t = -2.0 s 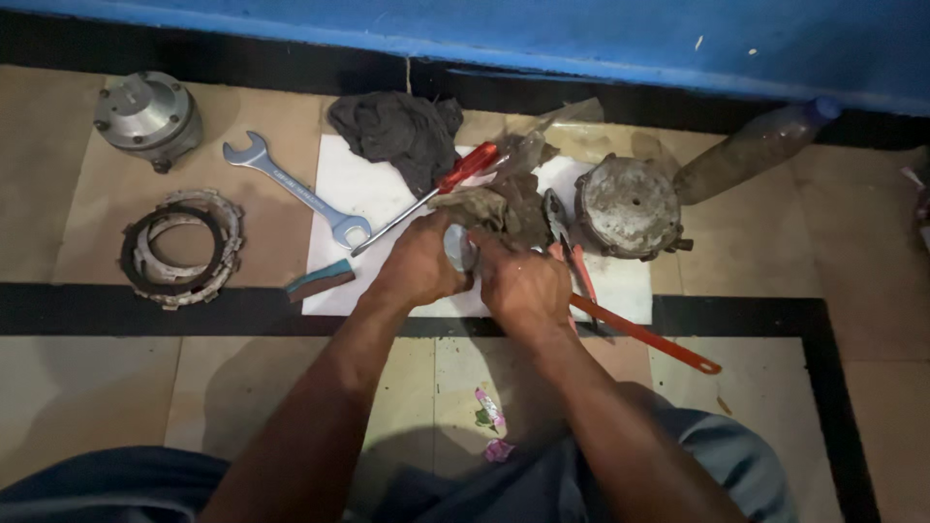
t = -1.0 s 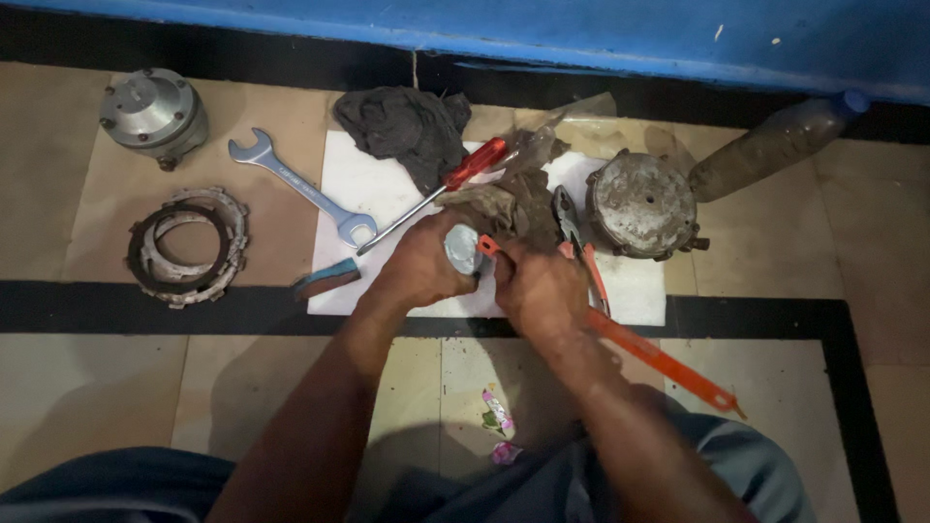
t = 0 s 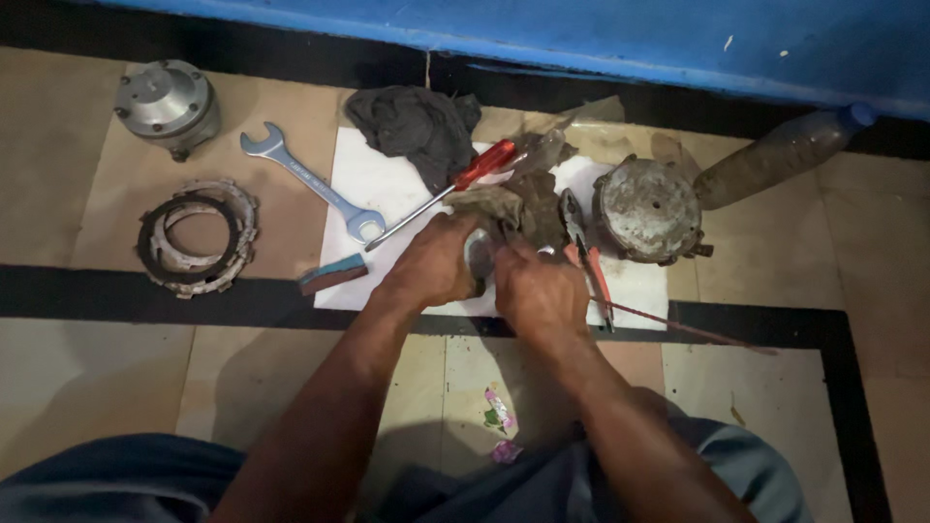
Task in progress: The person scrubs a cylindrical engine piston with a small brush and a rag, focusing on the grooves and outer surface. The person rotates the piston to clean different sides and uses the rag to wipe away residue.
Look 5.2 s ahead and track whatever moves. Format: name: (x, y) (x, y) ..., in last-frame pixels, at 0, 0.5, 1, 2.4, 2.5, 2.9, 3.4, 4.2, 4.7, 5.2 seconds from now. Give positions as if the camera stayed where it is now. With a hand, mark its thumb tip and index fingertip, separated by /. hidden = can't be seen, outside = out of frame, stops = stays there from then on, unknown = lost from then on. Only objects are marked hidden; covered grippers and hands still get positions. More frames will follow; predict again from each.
orange hacksaw blade: (632, 311) (589, 305) (579, 318) (578, 313) (578, 316) (611, 283) (598, 272) (601, 287) stops
left hand: (470, 266)/(487, 228) (467, 291)/(475, 238) (468, 289)/(479, 228) (470, 286)/(483, 228) (471, 290)/(479, 219) (449, 286)/(486, 230) (469, 286)/(481, 223) stops
right hand: (500, 260)/(503, 266) (499, 266)/(497, 246) (486, 254)/(490, 237) (481, 251)/(486, 234) (480, 251)/(486, 231) (515, 255)/(513, 231) (494, 247)/(495, 227) (491, 258)/(494, 240) stops

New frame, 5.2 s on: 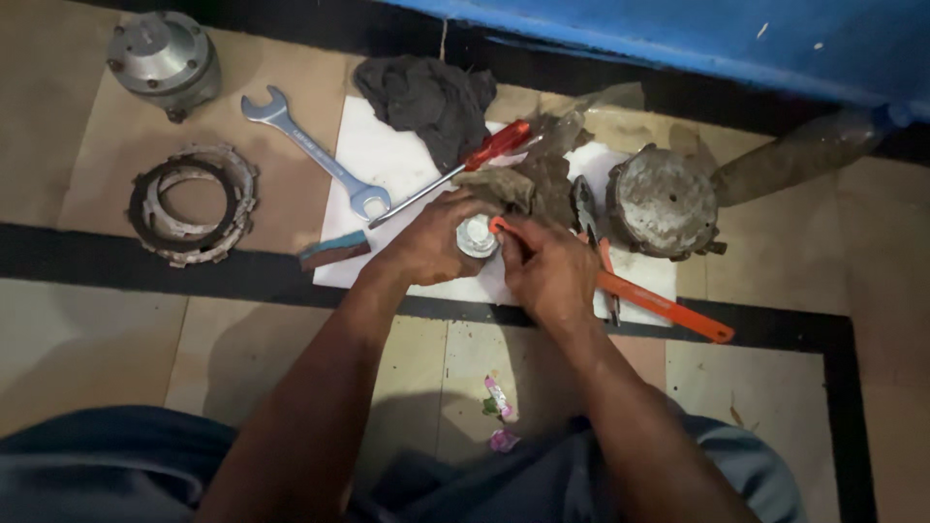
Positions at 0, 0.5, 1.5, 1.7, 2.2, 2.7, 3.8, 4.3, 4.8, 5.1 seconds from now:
orange hacksaw blade: (612, 282) (605, 290) (580, 294) (580, 290) (587, 284) (584, 278) (585, 286) (587, 287) (592, 291) (593, 296)
right hand: (501, 242)/(505, 225) (500, 240)/(503, 224) (485, 247)/(484, 229) (483, 247)/(481, 226) (484, 245)/(488, 226) (484, 244)/(486, 227) (484, 249)/(486, 233) (490, 245)/(490, 227) (488, 252)/(487, 239) (487, 250)/(488, 235)

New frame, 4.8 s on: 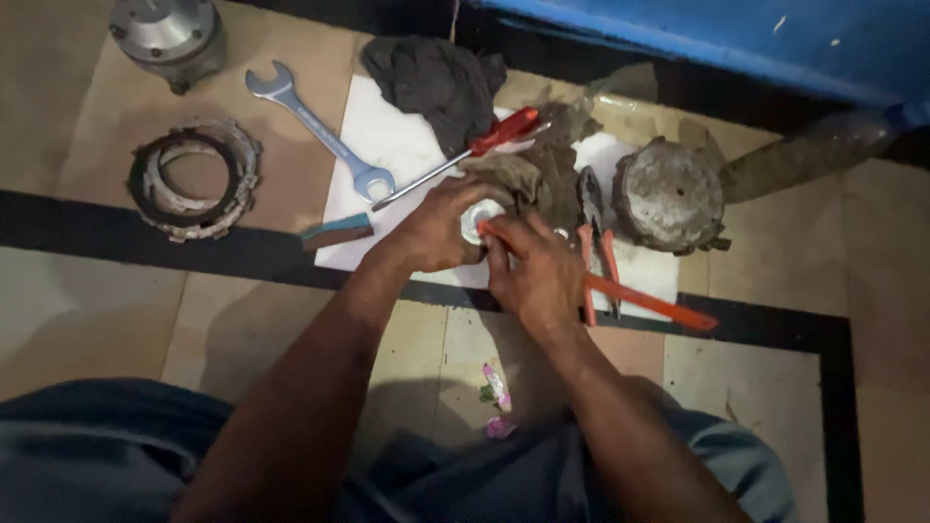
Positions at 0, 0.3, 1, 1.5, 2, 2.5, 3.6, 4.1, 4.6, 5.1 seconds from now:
orange hacksaw blade: (594, 282) (595, 287) (581, 288) (585, 258) (579, 257) (609, 293) (602, 305) (603, 302) (616, 281) (616, 281)
left hand: (484, 256)/(501, 205) (487, 255)/(505, 198) (480, 250)/(500, 186) (486, 249)/(499, 186) (480, 253)/(501, 177) (473, 258)/(492, 192) (493, 234)/(493, 187) (487, 238)/(487, 184) (485, 258)/(502, 191) (486, 255)/(501, 190)
right hand: (492, 239)/(491, 226) (491, 237)/(492, 222) (486, 233)/(488, 216) (489, 230)/(490, 210) (485, 235)/(483, 214) (514, 231)/(520, 207) (510, 225)/(518, 207) (508, 225)/(513, 207) stops

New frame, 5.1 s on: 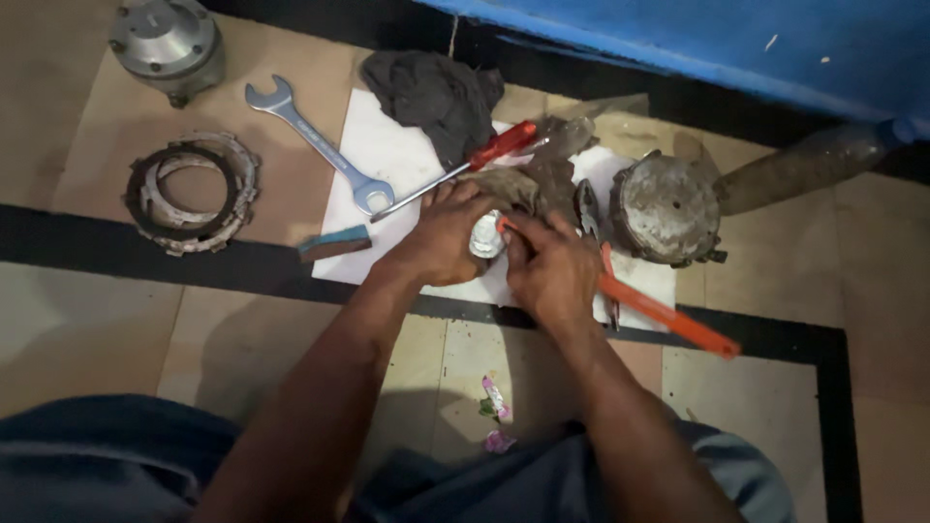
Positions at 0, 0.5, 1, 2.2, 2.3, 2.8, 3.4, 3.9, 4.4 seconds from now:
silver engine piston: (487, 234) (489, 232) (478, 226) (482, 232) (482, 229) (483, 236) (491, 215) (458, 177) (466, 183)
orange hacksaw blade: (616, 289) (624, 299) (635, 307) (606, 334) (624, 347) (644, 384) (530, 231) (640, 262) (603, 257)
left hand: (485, 263)/(500, 198) (482, 258)/(504, 202) (469, 281)/(489, 174) (496, 262)/(491, 196) (495, 258)/(484, 201) (496, 255)/(496, 199) (505, 256)/(490, 177) (427, 128)/(467, 146) (427, 132)/(472, 146)
right hand: (509, 232)/(509, 211) (507, 228)/(510, 212) (528, 244)/(534, 223) (512, 264)/(491, 234) (510, 259)/(495, 230) (510, 252)/(510, 237) (539, 239)/(532, 217) (519, 218)/(530, 202) (491, 220)/(498, 206)

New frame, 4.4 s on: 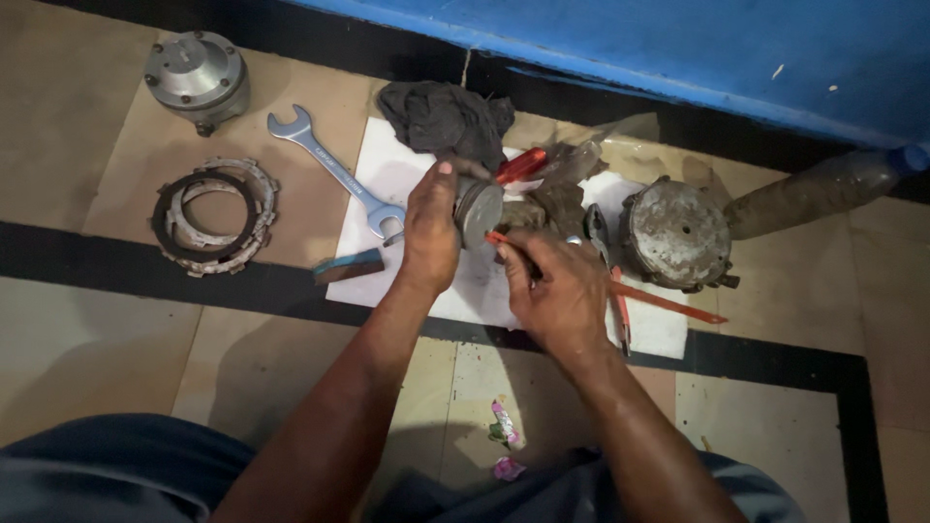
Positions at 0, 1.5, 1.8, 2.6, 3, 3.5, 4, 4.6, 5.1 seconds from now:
silver engine piston: (477, 212) (494, 216) (499, 221) (503, 218) (540, 226) (465, 196) (481, 204) (493, 212) (503, 214)
orange hacksaw blade: (610, 286) (628, 308) (615, 311) (587, 319) (574, 322) (583, 226) (608, 269) (646, 335) (646, 335)
left hand: (440, 164)/(483, 177) (457, 150)/(508, 177) (480, 146)/(522, 184) (491, 149)/(527, 184) (523, 158)/(565, 186) (423, 143)/(453, 144) (451, 156)/(479, 168) (466, 167)/(494, 173) (470, 169)/(502, 178)
right hand: (500, 248)/(507, 235) (506, 254)/(507, 246) (519, 253)/(518, 248) (528, 253)/(522, 245) (470, 336)/(455, 306) (573, 259)/(581, 232) (543, 251)/(561, 239) (515, 246)/(522, 232) (519, 249)/(527, 236)

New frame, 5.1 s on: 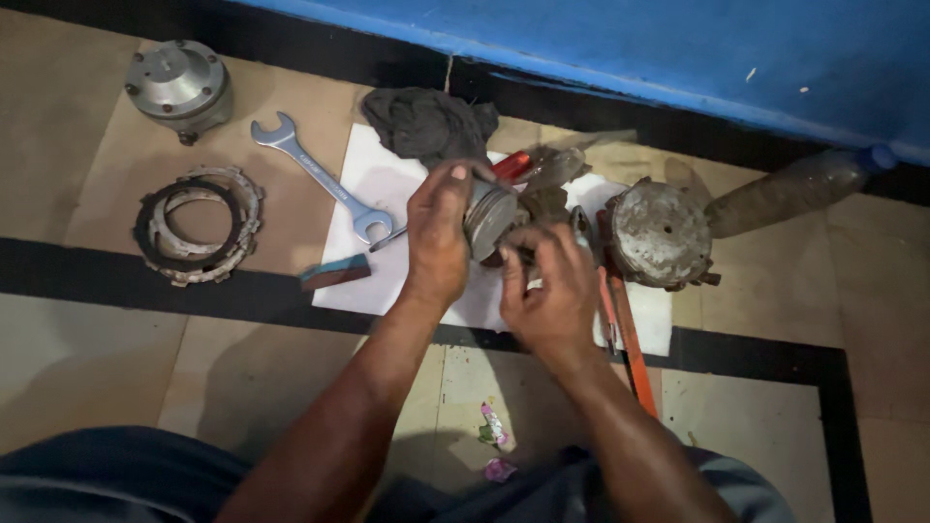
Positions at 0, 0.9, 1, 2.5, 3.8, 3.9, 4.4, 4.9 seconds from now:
left hand: (455, 174)/(487, 183) (450, 181)/(485, 185) (434, 177)/(469, 177) (451, 204)/(491, 202) (437, 182)/(479, 184) (441, 181)/(483, 183) (450, 178)/(492, 185) (456, 170)/(494, 178)
right hand: (505, 252)/(513, 240) (513, 239)/(516, 226) (522, 240)/(523, 228) (514, 256)/(511, 256) (569, 240)/(571, 232) (553, 252)/(557, 240) (520, 265)/(514, 248) (495, 265)/(494, 252)

